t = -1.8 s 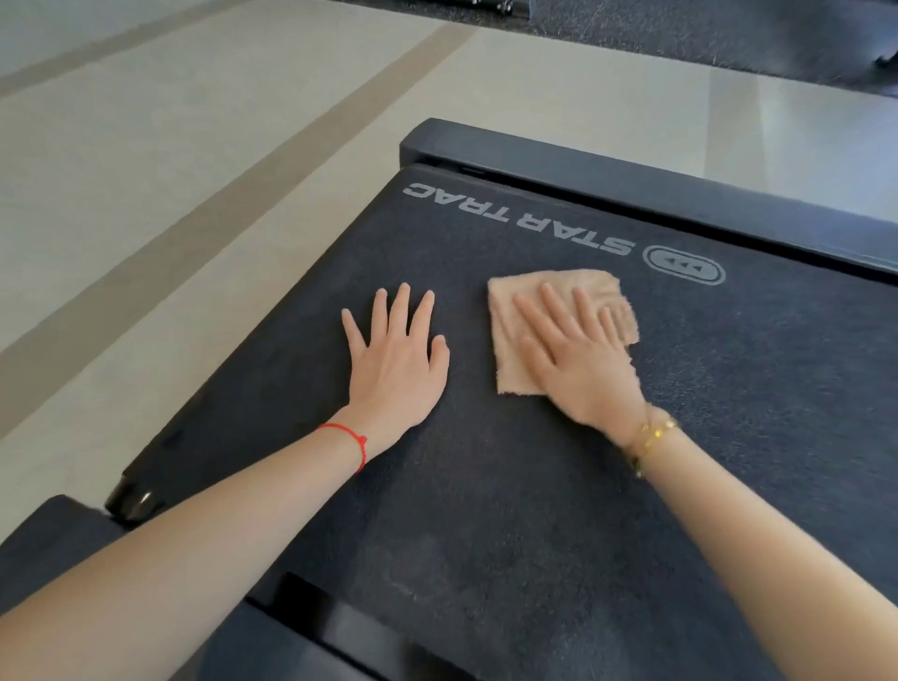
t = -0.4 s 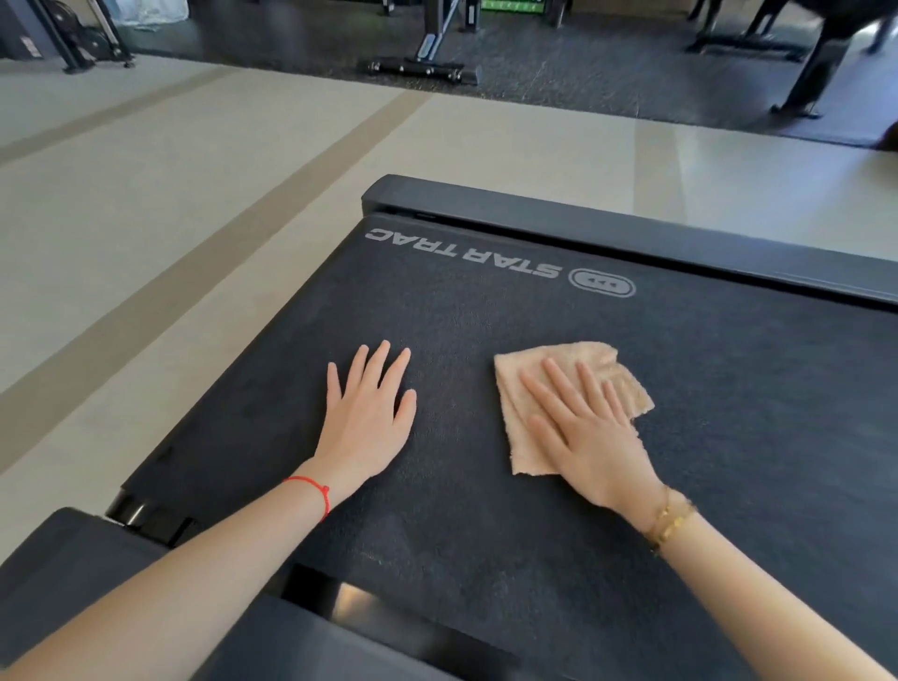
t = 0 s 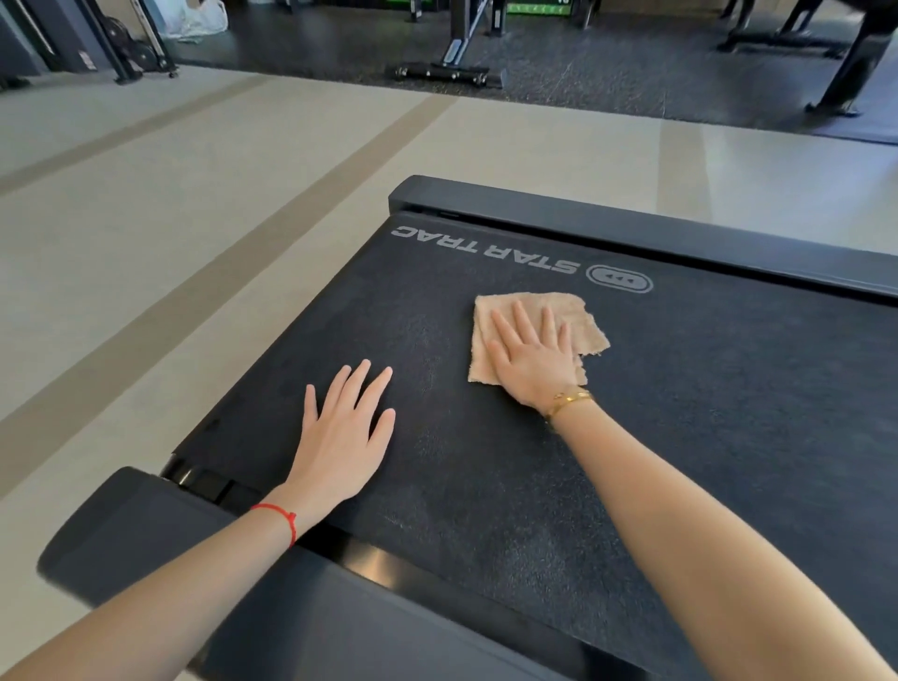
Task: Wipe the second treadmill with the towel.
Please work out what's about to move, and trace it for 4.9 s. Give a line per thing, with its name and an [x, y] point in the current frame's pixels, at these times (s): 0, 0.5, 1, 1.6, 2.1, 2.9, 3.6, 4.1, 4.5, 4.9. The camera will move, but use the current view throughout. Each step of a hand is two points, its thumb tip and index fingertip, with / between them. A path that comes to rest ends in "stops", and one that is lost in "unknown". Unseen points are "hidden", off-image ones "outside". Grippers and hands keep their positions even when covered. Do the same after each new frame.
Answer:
beige towel: [532, 338] [525, 411] [455, 407] [536, 388] [544, 461] [507, 304] [453, 360] [487, 405] [469, 413] [438, 432]
left hand: [386, 407]/[382, 362] [359, 414]/[354, 372] [363, 420]/[355, 376] [364, 423]/[357, 379] [367, 426]/[358, 379] [374, 428]/[367, 380] [375, 424]/[367, 381] [376, 429]/[368, 385] [372, 434]/[369, 390] [330, 445]/[336, 409]
right hand: [493, 338]/[497, 312] [500, 421]/[490, 381] [422, 419]/[413, 379] [492, 386]/[498, 352] [512, 475]/[504, 422] [473, 305]/[480, 283] [419, 370]/[418, 333] [440, 427]/[459, 366] [449, 427]/[468, 398] [442, 442]/[436, 406]

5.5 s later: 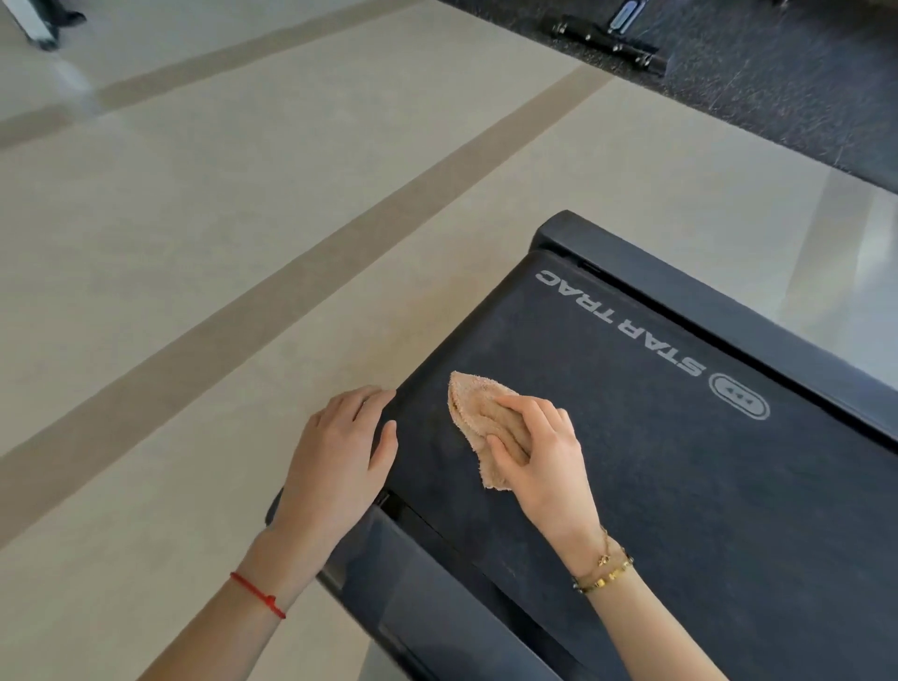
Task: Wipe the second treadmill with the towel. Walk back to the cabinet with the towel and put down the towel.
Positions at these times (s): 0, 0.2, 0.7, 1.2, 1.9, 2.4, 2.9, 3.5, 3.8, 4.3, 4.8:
beige towel: [492, 427] [482, 388] hidden hidden hidden hidden hidden hidden hidden hidden hidden
left hand: [388, 425]/[389, 396] [333, 407]/[336, 375] unknown
right hand: [493, 437]/[494, 400] [483, 403]/[485, 357] unknown

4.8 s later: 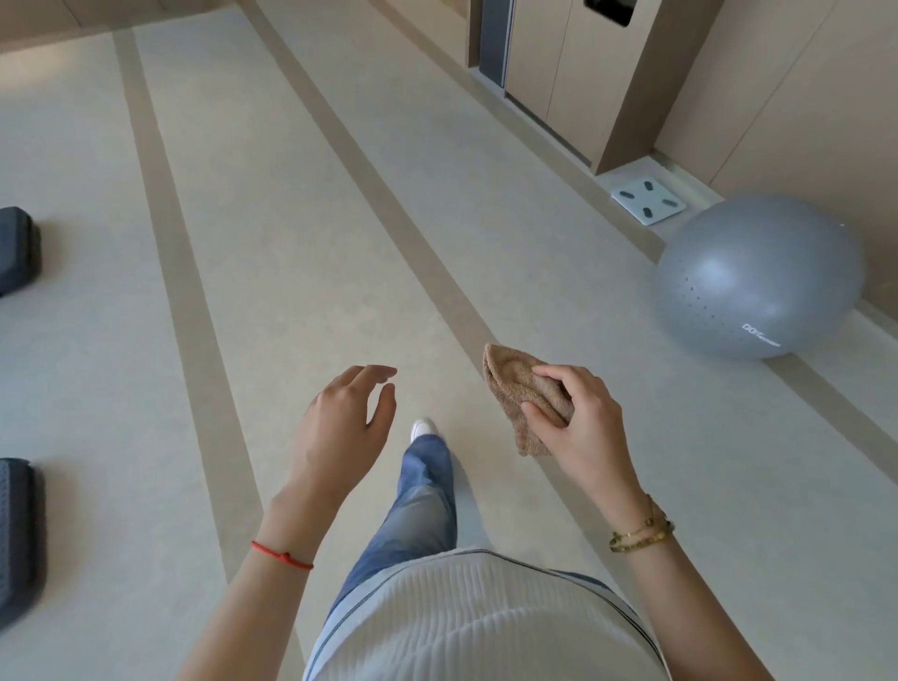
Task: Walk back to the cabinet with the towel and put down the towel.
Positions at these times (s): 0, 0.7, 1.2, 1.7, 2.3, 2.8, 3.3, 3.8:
beige towel: [528, 396] [485, 113] [484, 4] outside outside outside outside outside
left hand: [385, 387]/[392, 374] [397, 87]/[400, 89] outside outside outside outside outside outside
right hand: [527, 408]/[535, 375] [484, 119]/[492, 102] [483, 10]/outside outside outside outside outside outside

